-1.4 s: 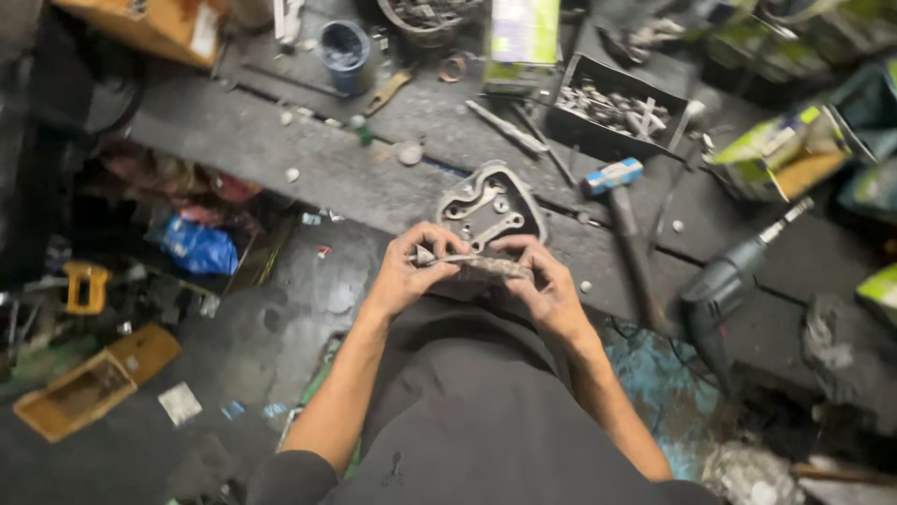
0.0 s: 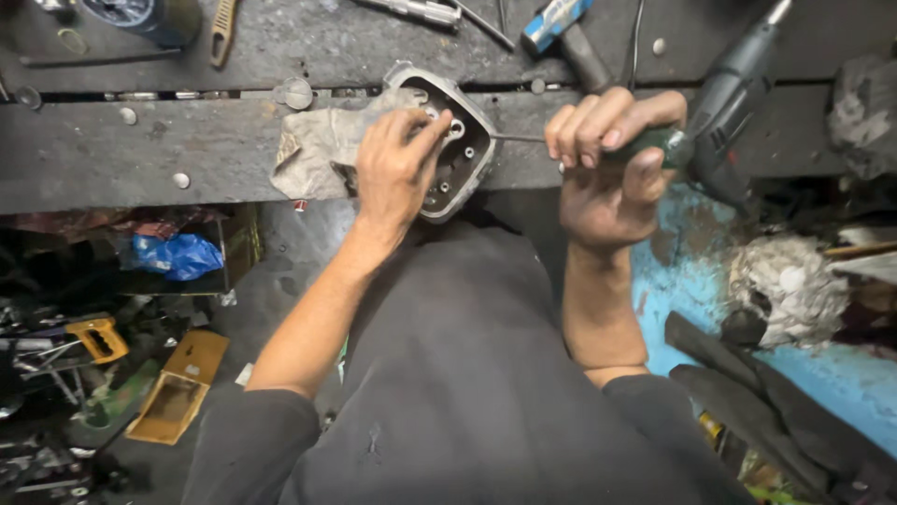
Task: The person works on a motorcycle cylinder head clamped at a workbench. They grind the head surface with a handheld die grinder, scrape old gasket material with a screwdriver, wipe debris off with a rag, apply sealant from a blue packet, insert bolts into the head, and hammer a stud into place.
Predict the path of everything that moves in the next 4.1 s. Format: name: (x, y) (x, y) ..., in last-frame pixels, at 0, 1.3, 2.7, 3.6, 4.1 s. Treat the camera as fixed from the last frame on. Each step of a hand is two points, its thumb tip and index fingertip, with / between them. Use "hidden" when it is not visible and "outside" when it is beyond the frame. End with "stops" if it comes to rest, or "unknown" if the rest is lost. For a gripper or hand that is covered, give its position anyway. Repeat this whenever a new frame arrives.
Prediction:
metal motorcycle cylinder head: (437, 147) (429, 151) (448, 166) stops
dirty beige rag: (325, 147) (300, 133) (360, 152) stops
green-handled screwdriver: (624, 143) (499, 62) (450, 73) (449, 52) (454, 39)
left hand: (442, 139)/(446, 111) (425, 172)/(421, 119) (455, 118)/(452, 56) (483, 95)/(477, 84) (507, 98)/(460, 32)
right hand: (664, 166)/(625, 138) (505, 42)/(485, 69) (466, 81)/(464, 37) (434, 79)/(463, 23) (420, 57)/(479, 31)

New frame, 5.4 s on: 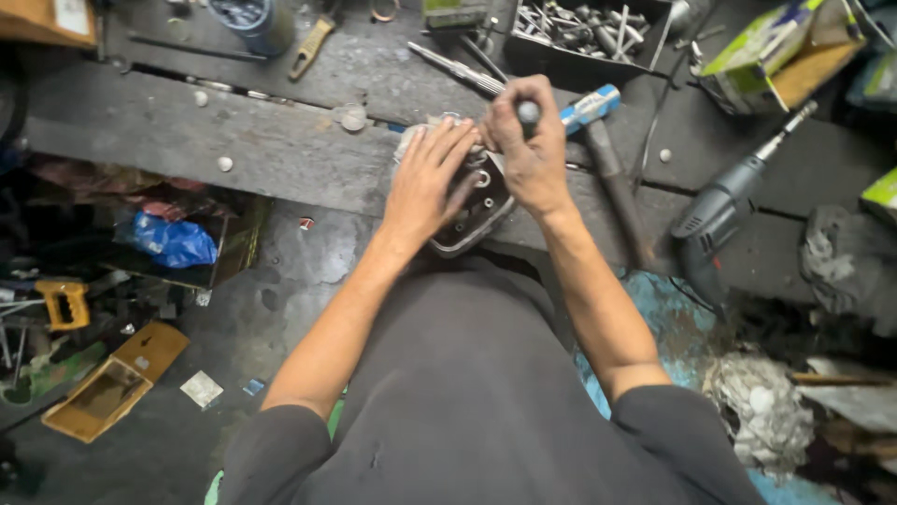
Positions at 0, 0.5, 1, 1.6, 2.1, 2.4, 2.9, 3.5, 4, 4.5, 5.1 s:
metal motorcycle cylinder head: (469, 194) (466, 190) (448, 183) (448, 183) (448, 183) (444, 184) (450, 184) (440, 181) stops
dirty beige rag: (413, 140) (429, 141) (242, 96) (359, 228) (474, 220) (455, 212) (447, 238) (442, 242) (397, 303) (421, 218) (423, 219)
green-handled screwdriver: (523, 115) (773, 164) (714, 199) (481, 241) (548, 198) (508, 167) (508, 228) (478, 207) (495, 313) (498, 208) (470, 239)
left hand: (477, 177)/(474, 130) (463, 157)/(462, 142) (234, 106)/(198, 78) (280, 223)/(311, 183) (372, 223)/(361, 202) (449, 253)/(424, 176) (445, 266)/(414, 174) (446, 262)/(410, 170) (408, 306)/(407, 295) (418, 211)/(405, 204) (419, 208)/(412, 196)
right hand: (500, 108)/(502, 104) (881, 207)/(859, 141) (690, 188)/(693, 186) (450, 254)/(457, 240) (515, 201)/(521, 186) (482, 168)/(480, 146) (473, 220)/(472, 205) (443, 206)/(445, 202) (444, 311)/(446, 301) (472, 197)/(482, 192) (491, 269)/(501, 278)

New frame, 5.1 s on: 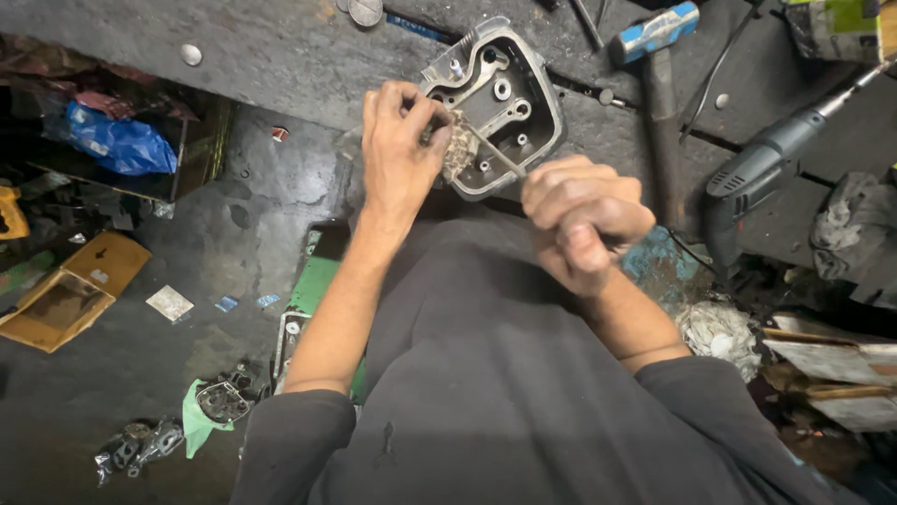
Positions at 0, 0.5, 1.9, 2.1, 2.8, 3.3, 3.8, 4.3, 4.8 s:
dirty beige rag: (454, 147) (454, 149) (418, 132) (418, 132) (418, 132) (418, 132) hidden hidden hidden
green-handled screwdriver: (540, 185) (482, 200) (423, 190) (431, 179) (402, 188) (411, 164) (418, 142) (425, 122) (421, 106)
left hand: (444, 132)/(440, 117) (440, 131)/(439, 119) (444, 206)/(432, 176) (436, 205)/(422, 180) (436, 194)/(413, 161) (433, 177)/(437, 161) (446, 157)/(438, 121) (429, 120)/(421, 95) (441, 117)/(420, 81)
right hand: (570, 227)/(567, 234) (456, 254)/(482, 252) (422, 238)/(400, 223) (410, 232)/(399, 220) (410, 231)/(399, 217) (422, 230)/(387, 198) (424, 199)/(400, 176) (409, 142)/(415, 124) (428, 94)/(426, 102)

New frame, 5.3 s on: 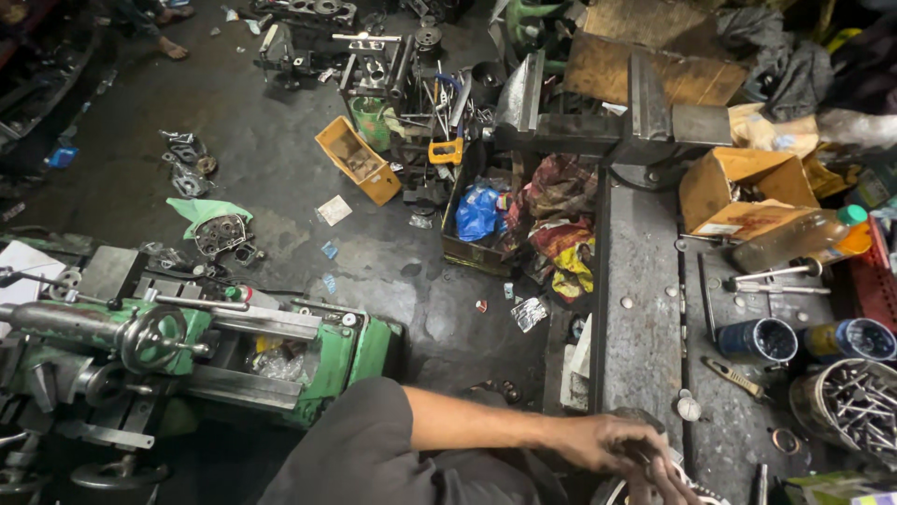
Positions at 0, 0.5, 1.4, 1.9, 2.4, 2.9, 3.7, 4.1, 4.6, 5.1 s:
metal motorcycle cylinder head: (659, 494) (659, 494) (659, 494) (659, 494) (659, 494) (659, 494) outside outside outside outside
dirty beige rag: hidden hidden (635, 481) (601, 466) (663, 342) (659, 324) stops
green-handled screwdriver: hidden hidden hidden (692, 407) (741, 415) (690, 354) (693, 390) stops
left hand: (632, 477)/(662, 464) (629, 474)/(678, 467) (618, 496)/(666, 504) (605, 488)/(629, 493) (701, 357)/(716, 344) (651, 401)/(656, 387) (632, 504)/(644, 479) outside (695, 486)/(713, 478) (699, 394)/(713, 390)
right hand: (635, 454)/(646, 455) (648, 474)/(672, 457) outside/(635, 491) (723, 383)/(718, 377) (811, 433)/(804, 420) (717, 372)/(732, 363) outside outside outside outside

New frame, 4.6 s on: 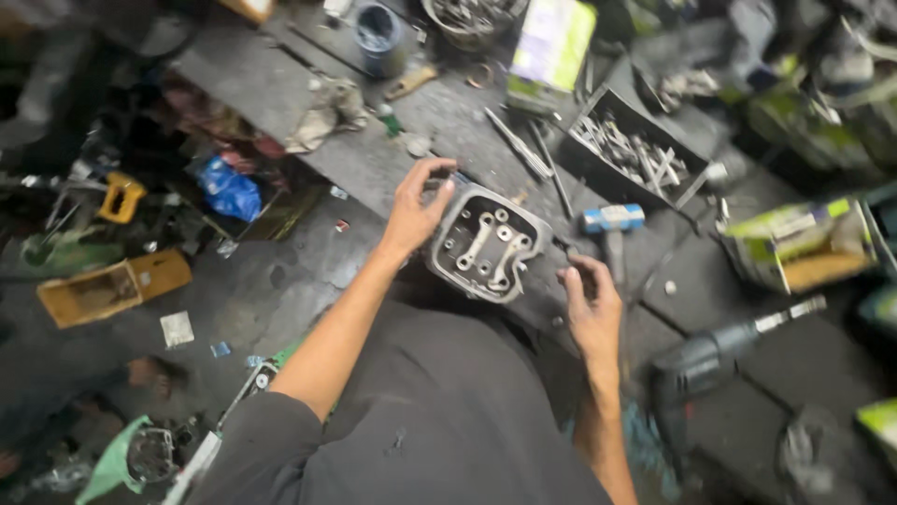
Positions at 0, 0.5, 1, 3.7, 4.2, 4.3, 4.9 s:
left hand: (450, 184)/(450, 165) (381, 129)/(382, 114) outside unknown
right hand: (569, 271)/(571, 258) (526, 225)/(523, 217) (367, 161)/(370, 153) (382, 200)/(394, 190) (380, 197)/(392, 185) (381, 199)/(392, 187) (380, 77)/(391, 54)

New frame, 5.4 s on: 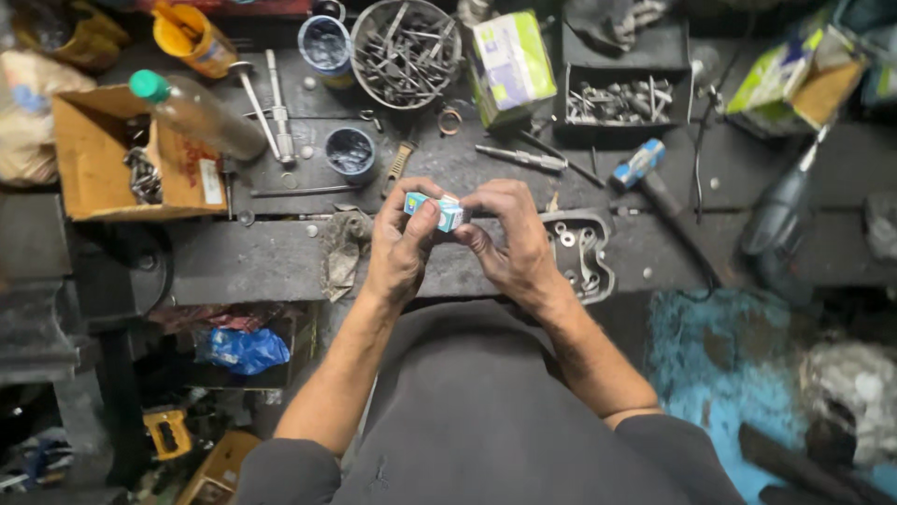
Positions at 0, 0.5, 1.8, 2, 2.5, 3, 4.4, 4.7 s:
small teal parts box: (433, 210) (438, 221) (499, 277) (536, 276) (589, 324) (353, 502) stops
small blue plastic packet: hidden hidden hidden hidden (610, 312) (576, 288) (382, 289) (377, 309)
left hand: (428, 206)/(434, 191) (452, 219)/(448, 201) (595, 282)/(574, 278) (595, 246)/(610, 262) (763, 385)/(743, 365) (561, 361)/(545, 322) (374, 295)/(356, 285) (379, 312)/(359, 297)
right hand: (456, 228)/(473, 199) (467, 245)/(478, 206) (561, 284)/(558, 257) (591, 289)/(585, 262) (611, 272)/(579, 281) (587, 298)/(574, 273) (427, 174)/(403, 157) (425, 162)/(416, 146)

